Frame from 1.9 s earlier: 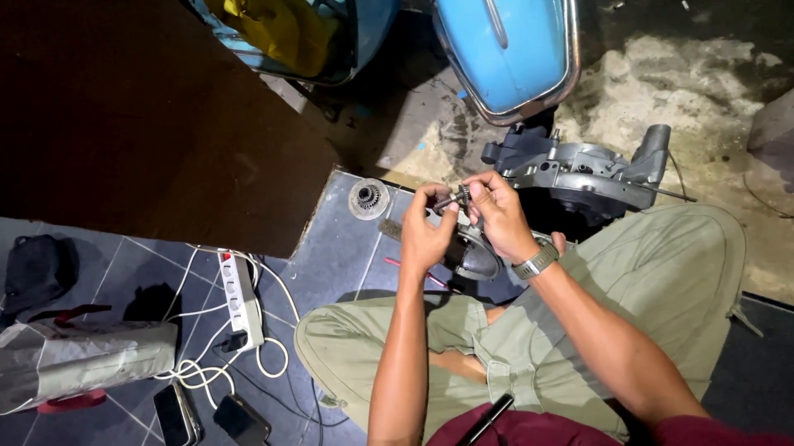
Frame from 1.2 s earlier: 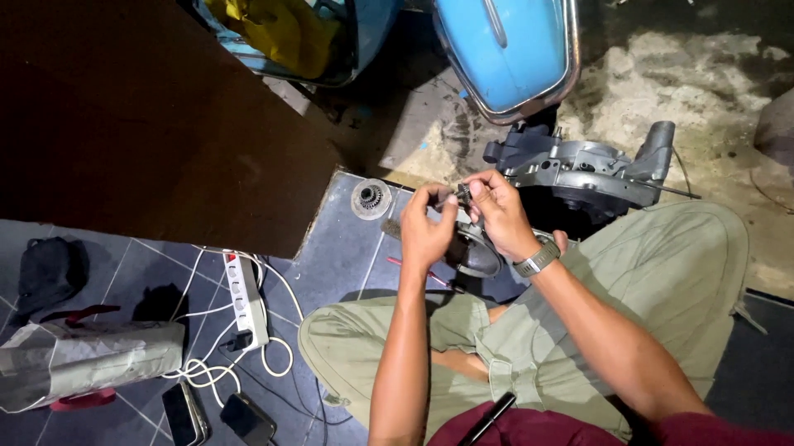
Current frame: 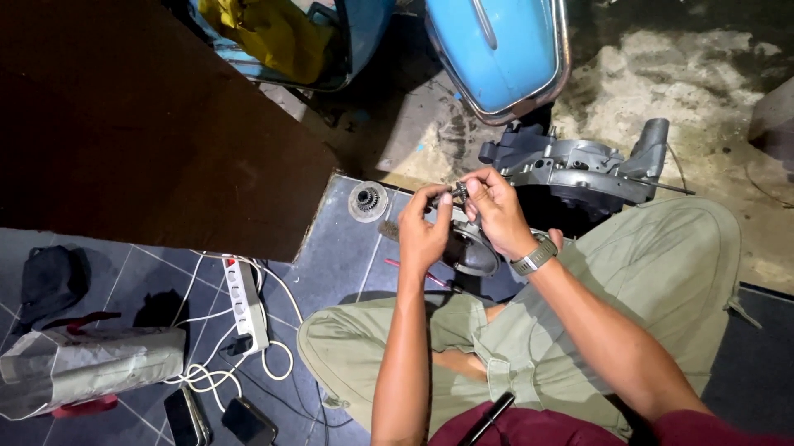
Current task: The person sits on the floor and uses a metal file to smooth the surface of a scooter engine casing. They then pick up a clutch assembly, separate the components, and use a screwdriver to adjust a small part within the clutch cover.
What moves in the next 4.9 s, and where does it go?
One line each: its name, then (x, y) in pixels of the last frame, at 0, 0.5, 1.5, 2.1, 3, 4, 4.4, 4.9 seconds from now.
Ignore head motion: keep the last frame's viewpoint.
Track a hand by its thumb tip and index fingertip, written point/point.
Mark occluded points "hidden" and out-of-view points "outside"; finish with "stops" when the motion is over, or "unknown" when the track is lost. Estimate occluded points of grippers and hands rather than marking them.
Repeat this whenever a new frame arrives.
left hand: (449, 199)/(450, 190) (450, 197)/(449, 188) (454, 204)/(450, 185) (455, 202)/(446, 179) (451, 202)/(441, 179) (445, 195)/(440, 180) (432, 187)/(437, 196) (440, 191)/(437, 181)

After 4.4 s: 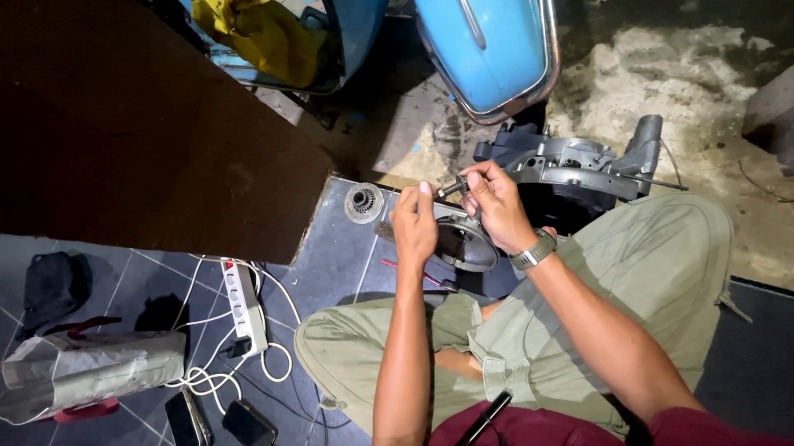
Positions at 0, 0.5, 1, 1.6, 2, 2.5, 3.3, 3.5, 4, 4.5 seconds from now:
left hand: (430, 189)/(437, 198) (439, 193)/(436, 183) (447, 201)/(438, 185) (441, 193)/(441, 181) (437, 190)/(442, 201) (432, 190)/(438, 175) (441, 194)/(448, 178) (433, 189)/(448, 176) (442, 194)/(439, 191) (446, 195)/(440, 186)

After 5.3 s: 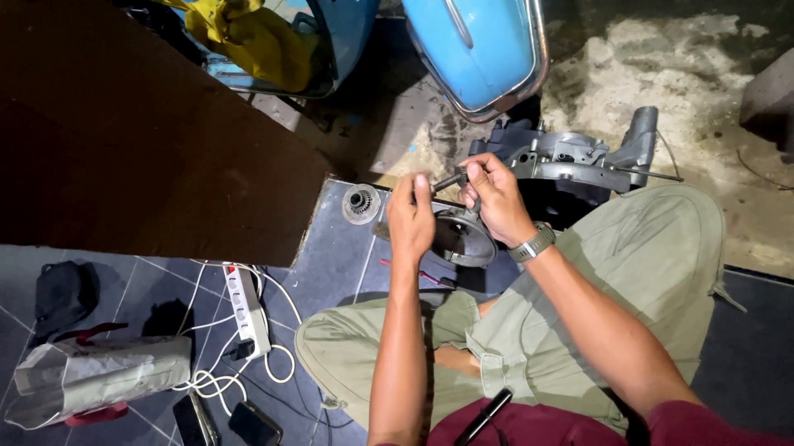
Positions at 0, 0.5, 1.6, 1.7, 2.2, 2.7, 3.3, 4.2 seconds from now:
round grey metal clutch cover with lever arm: (463, 238) (463, 238) (466, 241) (466, 242) (464, 233) (451, 233) (425, 221) (430, 196)
small dark metal gear: (462, 177) (462, 177) (456, 177) (456, 178) (414, 181) (400, 222) (396, 218) (388, 210)
left hand: (427, 180)/(429, 189) (419, 174)/(431, 206) (468, 200)/(457, 161) (464, 196)/(457, 163) (426, 194)/(418, 170) (392, 213)/(400, 210) (370, 209)/(375, 208) (399, 198)/(388, 197)
right hand: (473, 163)/(461, 163) (474, 164)/(462, 164) (471, 164)/(461, 163) (471, 164)/(462, 164) (490, 153)/(477, 155) (502, 148)/(483, 150) (448, 204)/(445, 190) (435, 219)/(435, 199)

